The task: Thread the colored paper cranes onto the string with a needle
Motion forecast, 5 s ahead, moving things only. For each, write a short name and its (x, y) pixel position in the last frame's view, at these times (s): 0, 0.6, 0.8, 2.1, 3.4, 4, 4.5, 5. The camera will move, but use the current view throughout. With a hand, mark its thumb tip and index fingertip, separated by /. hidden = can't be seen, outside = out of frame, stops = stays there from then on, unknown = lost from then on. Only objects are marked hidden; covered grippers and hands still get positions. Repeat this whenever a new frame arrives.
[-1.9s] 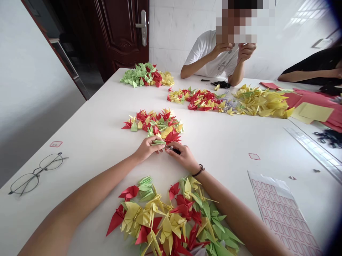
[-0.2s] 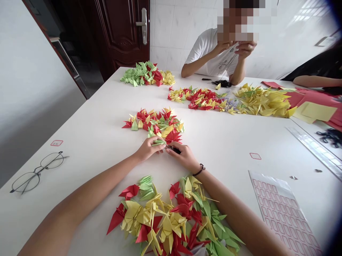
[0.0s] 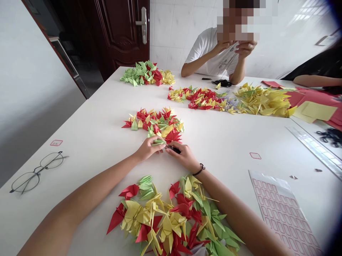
green paper crane: (159, 142) (159, 141) (159, 142) (160, 143) (164, 141) (164, 141) (165, 143) (166, 146)
right hand: (166, 149)/(166, 148) (167, 149)/(166, 148) (167, 149)/(166, 148) (170, 145)/(171, 151) (169, 147)/(170, 146) (169, 148)/(173, 149) (168, 148)/(172, 151) (167, 150)/(170, 150)

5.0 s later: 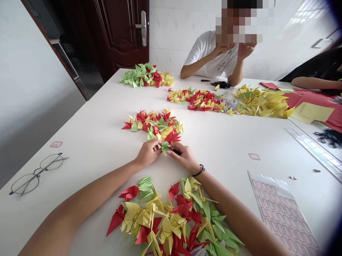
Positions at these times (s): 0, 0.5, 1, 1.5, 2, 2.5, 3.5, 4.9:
right hand: (167, 151)/(169, 151) (167, 152)/(170, 151) (167, 153)/(174, 154) stops

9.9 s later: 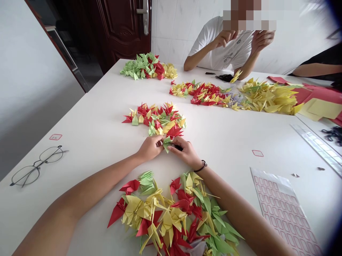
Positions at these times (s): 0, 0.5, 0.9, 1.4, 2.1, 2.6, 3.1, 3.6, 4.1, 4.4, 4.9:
green paper crane: (167, 143) (167, 143) (167, 143) (167, 143) (167, 143) (167, 142) (166, 141) (169, 143) (170, 142) (164, 135) (161, 134)
left hand: (166, 145)/(166, 145) (166, 146)/(165, 145) (166, 145)/(166, 145) (165, 146)/(166, 145) (164, 146)/(166, 144) (164, 146)/(167, 145) (166, 145)/(163, 145) (167, 147)/(165, 148) (169, 147)/(169, 145) (167, 140)/(164, 137) (165, 139)/(163, 136)
right hand: (168, 148)/(174, 148) (168, 147)/(173, 148) (168, 148)/(174, 148) (167, 147)/(174, 148) (167, 148)/(174, 148) (167, 148)/(175, 148) (167, 150)/(172, 144) (169, 146)/(170, 144) (169, 145)/(171, 144) (169, 144)/(171, 139) (167, 146)/(167, 141)

